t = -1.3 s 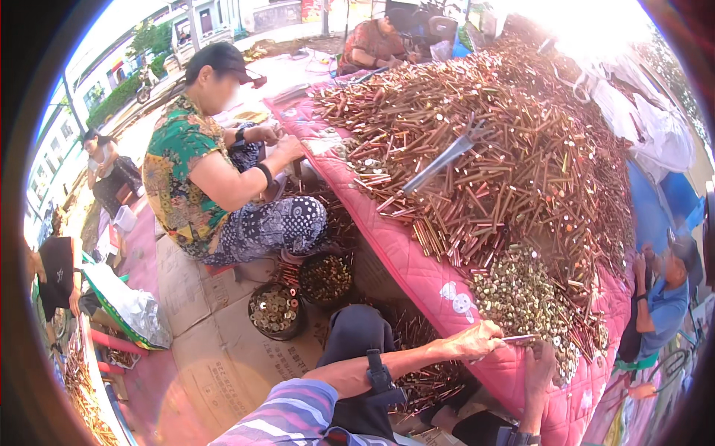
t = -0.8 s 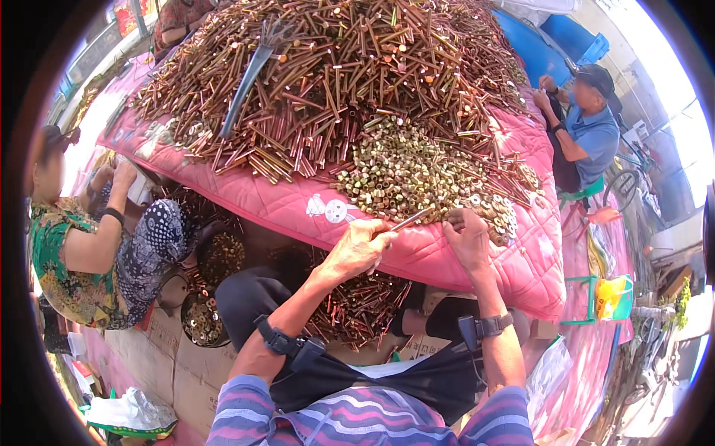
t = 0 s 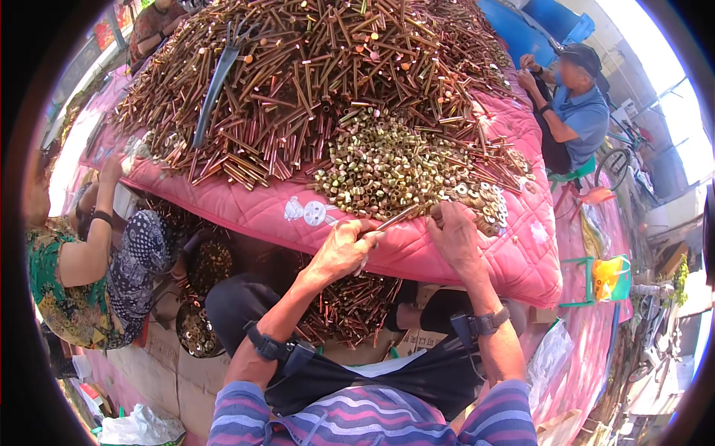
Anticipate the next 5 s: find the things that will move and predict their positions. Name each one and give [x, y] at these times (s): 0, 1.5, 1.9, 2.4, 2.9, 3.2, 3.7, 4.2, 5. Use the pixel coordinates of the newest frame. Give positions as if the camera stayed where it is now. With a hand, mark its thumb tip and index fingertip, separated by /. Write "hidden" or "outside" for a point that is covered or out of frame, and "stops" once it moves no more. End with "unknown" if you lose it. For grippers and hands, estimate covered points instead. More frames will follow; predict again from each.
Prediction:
copper-colored expansion bolt with sleeve: [394, 220] [409, 241] [406, 236] [430, 231] [407, 234] hidden hidden hidden [406, 248]
left hand: [380, 233]/[379, 238] [391, 250]/[390, 252] [388, 249]/[381, 255] [401, 244]/[395, 235] [400, 249]/[392, 248] [403, 249]/[394, 248] [399, 251]/[390, 254] [397, 251]/[389, 256] [387, 263]/[381, 265]
right hand: [431, 221]/[438, 214] [439, 237]/[437, 227] [437, 232]/[435, 223] [445, 225]/[443, 214] [425, 209]/[422, 200] [419, 212]/[416, 203] [406, 213]/[403, 206] [385, 203]/[383, 197] [437, 242]/[437, 240]

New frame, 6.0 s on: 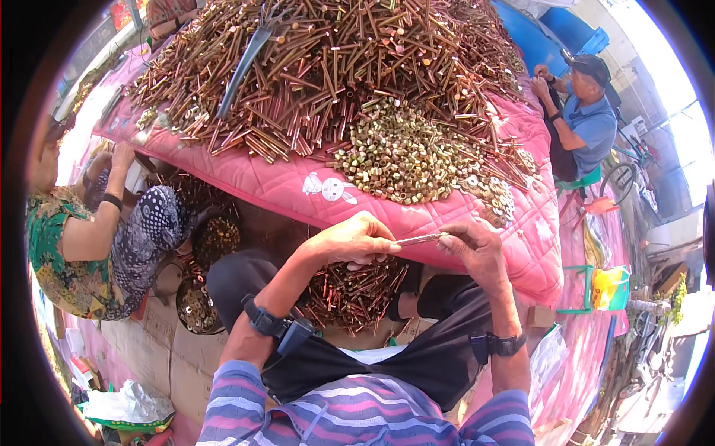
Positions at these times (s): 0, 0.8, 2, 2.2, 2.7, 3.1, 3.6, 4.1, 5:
copper-colored expansion bolt with sleeve: [416, 240] [413, 244] [409, 245] [411, 245] [410, 247] [415, 263] hidden hidden hidden
copper-colored metal sleeve: hidden hidden hidden hidden hidden hidden hidden [470, 158] [459, 184]
left hand: [400, 249]/[393, 258] [398, 252]/[390, 257] [398, 255]/[388, 260] [399, 253]/[390, 258] [397, 260]/[388, 262] [403, 254]/[394, 251] [402, 237]/[391, 248] [403, 234]/[396, 239] [407, 231]/[400, 237]
right hand: [445, 240]/[442, 230] [441, 238]/[440, 248] [435, 241]/[437, 260] [435, 239]/[434, 255] [435, 235]/[436, 267] [440, 241]/[443, 270] [477, 164]/[477, 161] [468, 169]/[476, 164] [478, 165]/[479, 166]

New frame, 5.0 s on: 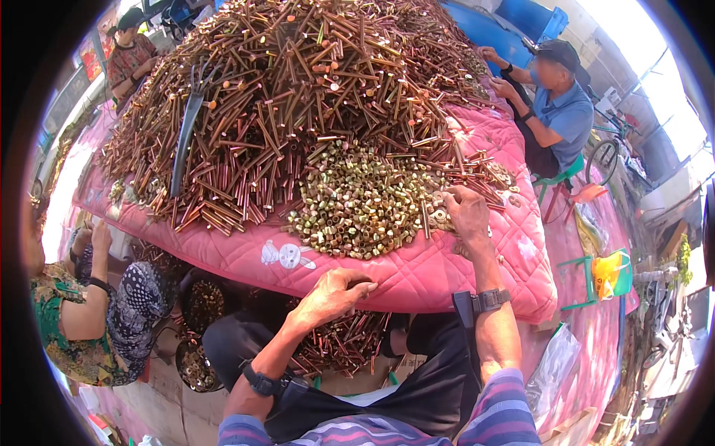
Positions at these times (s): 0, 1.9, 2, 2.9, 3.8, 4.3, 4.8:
copper-colored bolt: hidden [396, 263] [396, 264] [381, 262] [376, 258] [377, 262] [370, 265]
left hand: [373, 284]/[369, 289] [379, 292]/[383, 281] [379, 292]/[383, 281] [378, 282]/[378, 292] [372, 279]/[375, 283] [372, 277]/[374, 279] [364, 280]/[368, 280]
right hand: [444, 194]/[447, 193] [386, 265]/[386, 271] [386, 265]/[386, 272] [436, 220]/[441, 211] [433, 219]/[440, 214] [403, 240]/[394, 233] [388, 252]/[379, 245]

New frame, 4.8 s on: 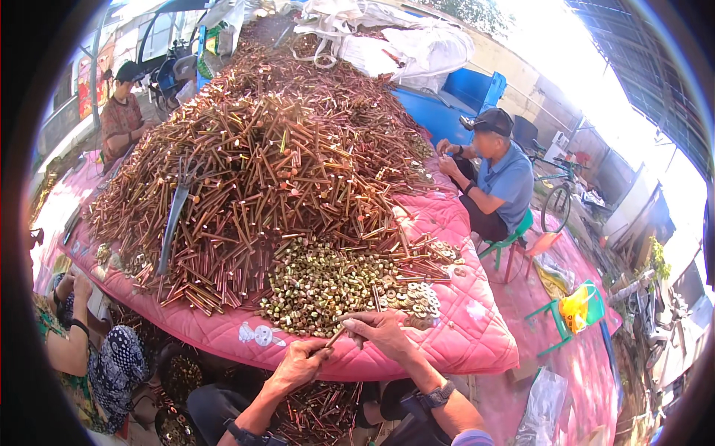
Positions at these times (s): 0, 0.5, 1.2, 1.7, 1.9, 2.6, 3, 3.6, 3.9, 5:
copper-colored metal sleeve: [375, 298] [376, 296] [370, 301] [368, 307] [345, 328] [340, 325] [341, 326] [340, 333] [337, 334] [342, 344]
right hand: [348, 326]/[340, 321] [381, 298]/[385, 293] [372, 304]/[369, 305] [366, 315]/[364, 314] [346, 335]/[346, 334] [354, 331]/[353, 316] [355, 327]/[357, 321] [362, 321]/[357, 312] [355, 328]/[352, 319] [353, 330]/[364, 331]

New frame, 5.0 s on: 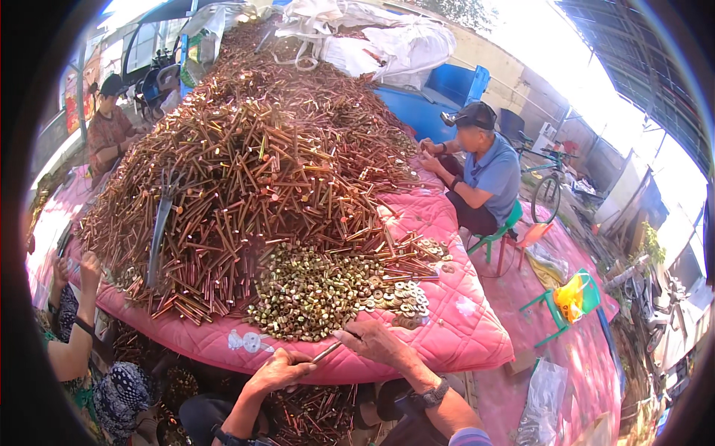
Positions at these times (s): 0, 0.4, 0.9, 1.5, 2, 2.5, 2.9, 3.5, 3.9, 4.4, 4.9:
copper-colored bolt: [324, 355] [324, 354] [322, 352] [321, 351] [326, 354] [335, 372] hidden hidden hidden hidden hidden
copper-colored metal sleeve: [328, 351] [329, 350] [326, 349] [326, 348] [330, 352] [338, 369] hidden hidden hidden hidden hidden
copper-colored bolt: hidden hidden hidden hidden hidden hidden hidden hidden [392, 251] [323, 310] [282, 324]
left hand: [314, 367]/[312, 366] [314, 367]/[315, 368] [317, 366]/[316, 366] [315, 365]/[315, 366] [314, 369]/[313, 368] [329, 383]/[322, 379] [327, 378]/[320, 375] [326, 376]/[318, 374] [326, 374]/[319, 371] [319, 343]/[326, 348] [295, 332]/[309, 346]
right hand: [339, 337]/[350, 336] [339, 346]/[346, 342] [338, 338]/[349, 338] [337, 333]/[350, 338] [337, 338]/[342, 348] [337, 355]/[363, 369] [388, 282]/[390, 281] [397, 262]/[406, 255] [399, 260]/[401, 262] [344, 324]/[342, 322] [326, 357]/[320, 342]

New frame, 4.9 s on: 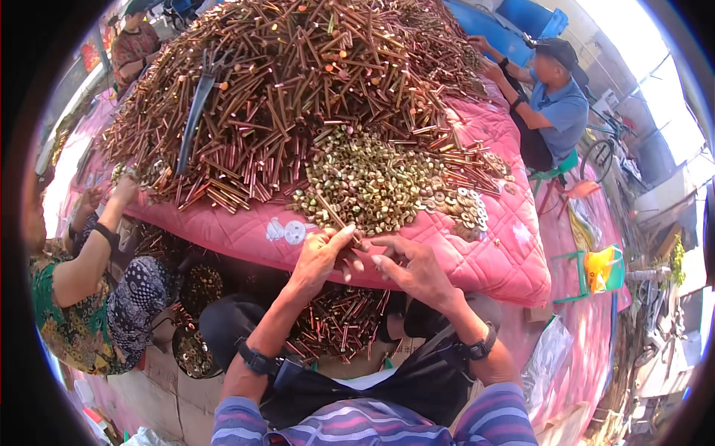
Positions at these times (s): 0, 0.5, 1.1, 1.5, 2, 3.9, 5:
copper-colored bolt: [337, 217] [351, 223] [363, 231] [372, 236] [391, 259] [369, 242] [377, 234]
left hand: [351, 228]/[363, 246] [361, 236]/[363, 254] [366, 247]/[366, 262] [373, 253]/[372, 266] [381, 272]/[382, 276] [370, 264]/[374, 262] [371, 251]/[377, 248]
right hand: [382, 261]/[377, 243] [472, 248]/[477, 241] [466, 245]/[474, 246] [469, 238]/[472, 235] [417, 239]/[409, 235] [454, 164]/[454, 149] [418, 205]/[415, 192]

